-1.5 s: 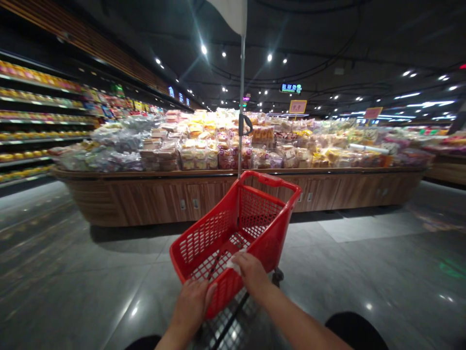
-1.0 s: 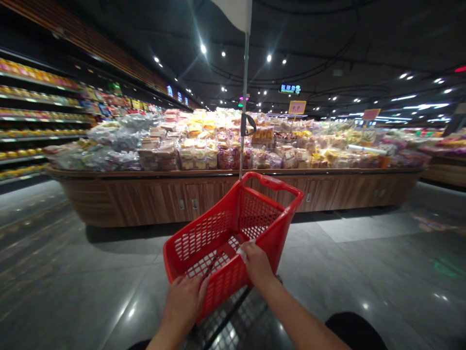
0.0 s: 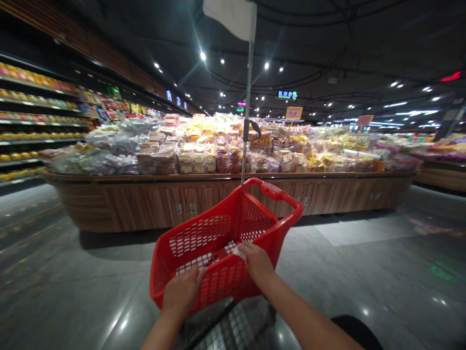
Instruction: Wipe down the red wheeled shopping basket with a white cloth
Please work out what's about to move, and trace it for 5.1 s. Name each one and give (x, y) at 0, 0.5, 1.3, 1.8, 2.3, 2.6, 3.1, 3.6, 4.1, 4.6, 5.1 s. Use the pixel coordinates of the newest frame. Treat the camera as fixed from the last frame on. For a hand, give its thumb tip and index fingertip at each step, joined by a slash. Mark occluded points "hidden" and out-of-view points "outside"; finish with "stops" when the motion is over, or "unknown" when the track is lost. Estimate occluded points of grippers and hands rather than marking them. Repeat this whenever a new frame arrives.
white cloth: (239, 253) (275, 235) (240, 252) (275, 241) (296, 230) (272, 236) (285, 234) (297, 219) (266, 241) (258, 249) (290, 233)
left hand: (204, 270)/(197, 278) (191, 274)/(185, 282) (218, 253)/(214, 264) (217, 256)/(212, 266) (218, 254)/(212, 262) (256, 238)/(249, 247) (255, 241)/(248, 248) (248, 244)/(240, 252) (242, 248)/(234, 254) (235, 251)/(227, 255) (235, 251)/(228, 256)
right hand: (245, 255)/(236, 248) (284, 237)/(272, 226) (243, 254)/(234, 251) (281, 240)/(271, 231) (300, 234)/(297, 227) (276, 242)/(275, 240) (285, 241)/(284, 236) (302, 221)/(296, 218) (268, 234)/(269, 239) (260, 244)/(259, 246) (294, 242)/(286, 237)

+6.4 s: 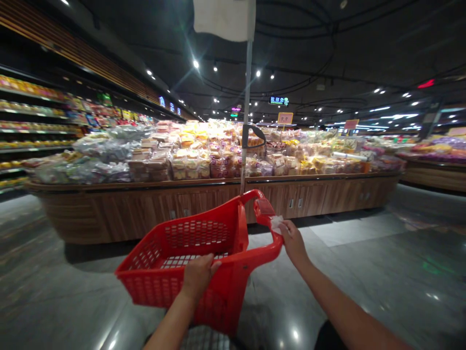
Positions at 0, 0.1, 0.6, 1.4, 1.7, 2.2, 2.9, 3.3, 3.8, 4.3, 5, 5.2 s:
red wheeled shopping basket: (200, 261) (199, 262) (199, 263) (199, 260) (201, 258) (200, 258) (198, 254) (199, 253) (199, 252) (203, 252) (206, 251) (206, 250)
white cloth: (277, 225) (282, 248) (280, 254) (263, 229) (249, 229) (242, 246) (234, 244) (242, 216) (247, 211) (250, 210) (260, 223) (251, 242)
left hand: (219, 259)/(210, 265) (218, 260)/(210, 266) (215, 261)/(208, 266) (223, 250)/(222, 251) (257, 264)/(239, 270) (254, 263)/(240, 269) (247, 265)/(234, 273) (242, 265)/(229, 274) (239, 265)/(227, 274) (237, 264)/(225, 271) (229, 266)/(216, 274) (228, 266)/(214, 274)
right hand: (279, 225)/(276, 227) (282, 250)/(279, 249) (281, 252)/(278, 248) (263, 237)/(256, 234) (256, 235)/(246, 234) (241, 240)/(242, 241) (234, 235)/(232, 238) (246, 211)/(243, 218) (254, 208)/(252, 214) (253, 221)/(244, 222) (256, 243)/(257, 226) (246, 264)/(243, 249)

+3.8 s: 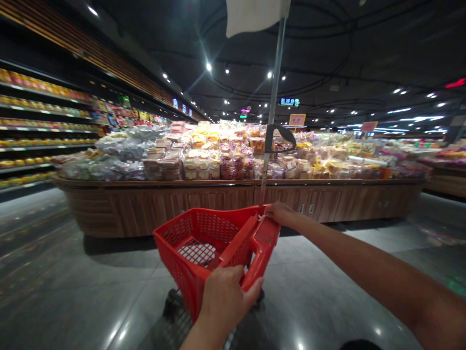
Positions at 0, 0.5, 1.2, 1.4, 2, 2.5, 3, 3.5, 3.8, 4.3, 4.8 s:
red wheeled shopping basket: (214, 259) (218, 259) (221, 258) stops
white cloth: (262, 216) (267, 216) (278, 231) (268, 251) (267, 253) (274, 223) (265, 227) (269, 233) (266, 235) (249, 230) (243, 234)
left hand: (257, 277)/(243, 285) (254, 275)/(241, 282) (246, 277)/(231, 284) (245, 277)/(230, 284) (241, 284)/(228, 285) (234, 286)/(221, 288) (236, 277)/(227, 256) (242, 270)/(220, 249) (241, 269)/(220, 249) (241, 269)/(220, 248) (241, 269)/(219, 258)
right hand: (269, 214)/(267, 220) (270, 229)/(260, 229) (274, 253)/(274, 234) (263, 275)/(259, 259) (268, 260)/(263, 250) (281, 226)/(275, 223) (268, 226)/(263, 231) (262, 230)/(259, 233) (255, 233)/(251, 240) (248, 233)/(246, 236) (241, 233)/(238, 238)

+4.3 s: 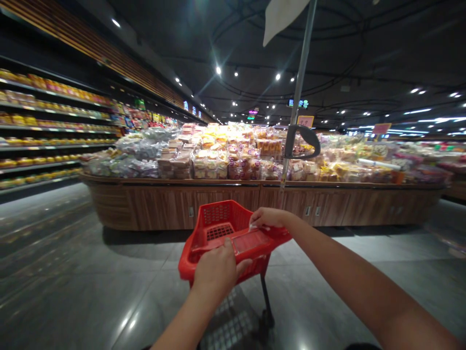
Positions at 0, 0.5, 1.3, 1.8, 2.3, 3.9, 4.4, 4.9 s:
white cloth: (254, 226) (248, 228) (266, 233) (276, 230) (296, 211) (283, 230) (285, 227) (281, 226)
left hand: (246, 259)/(227, 240) (246, 258)/(226, 248) (242, 257)/(224, 253) (242, 257)/(224, 252) (244, 254)/(226, 250) (248, 252)/(231, 249) (245, 254)/(228, 248) (235, 257)/(218, 244)
right hand: (253, 228)/(251, 231) (246, 227)/(243, 232) (269, 235)/(268, 238) (281, 228)/(280, 231) (305, 211)/(301, 211) (285, 224)/(285, 221) (286, 223)/(283, 221) (280, 223)/(280, 224)

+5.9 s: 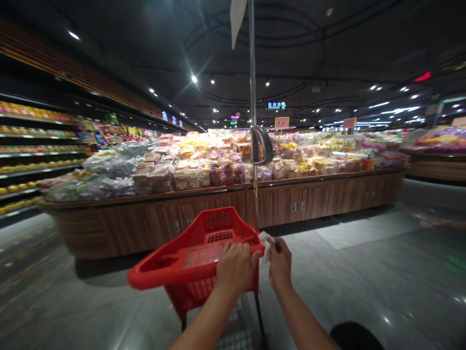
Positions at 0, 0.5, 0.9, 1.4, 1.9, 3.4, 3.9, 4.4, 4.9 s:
red wheeled shopping basket: (210, 257) (210, 257) (211, 256) (213, 255) (217, 251) (233, 257) stops
white cloth: (265, 245) (257, 256) (253, 258) (260, 253) (249, 248) (246, 259) (252, 259) (244, 247) (200, 249)
left hand: (256, 250)/(249, 253) (243, 262)/(239, 264) (237, 261)/(232, 263) (223, 267)/(221, 267) (240, 265)/(233, 267) (200, 274)/(199, 273) (207, 267)/(200, 260) (207, 271)/(194, 270) (199, 269)/(192, 269)
right hand: (268, 239)/(268, 242) (260, 251)/(258, 255) (253, 249)/(249, 250) (262, 241)/(259, 238) (249, 246)/(241, 244) (249, 258)/(240, 251) (255, 258)/(246, 250) (248, 247)/(238, 240) (206, 252)/(203, 258)

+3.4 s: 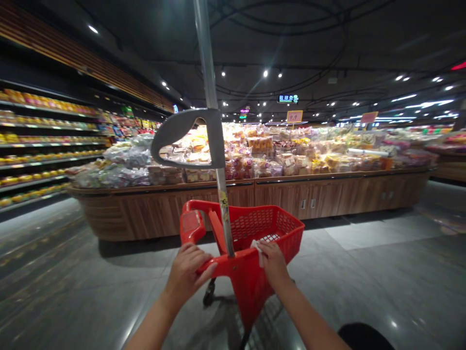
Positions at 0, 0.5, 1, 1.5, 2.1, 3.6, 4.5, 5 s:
white cloth: (258, 252) (263, 252) (256, 240) (213, 238) (214, 241) hidden (214, 243) (231, 254)
left hand: (215, 263)/(213, 261) (221, 257)/(215, 249) (220, 260)/(209, 258) (213, 257)/(206, 257) (212, 260)/(205, 260) (213, 258)/(205, 260) (211, 257)/(206, 255) (209, 256)/(205, 254)
right hand: (261, 251)/(252, 243) (266, 252)/(257, 243) (261, 240)/(251, 233) (218, 242)/(216, 247) (218, 238)/(217, 243) unknown

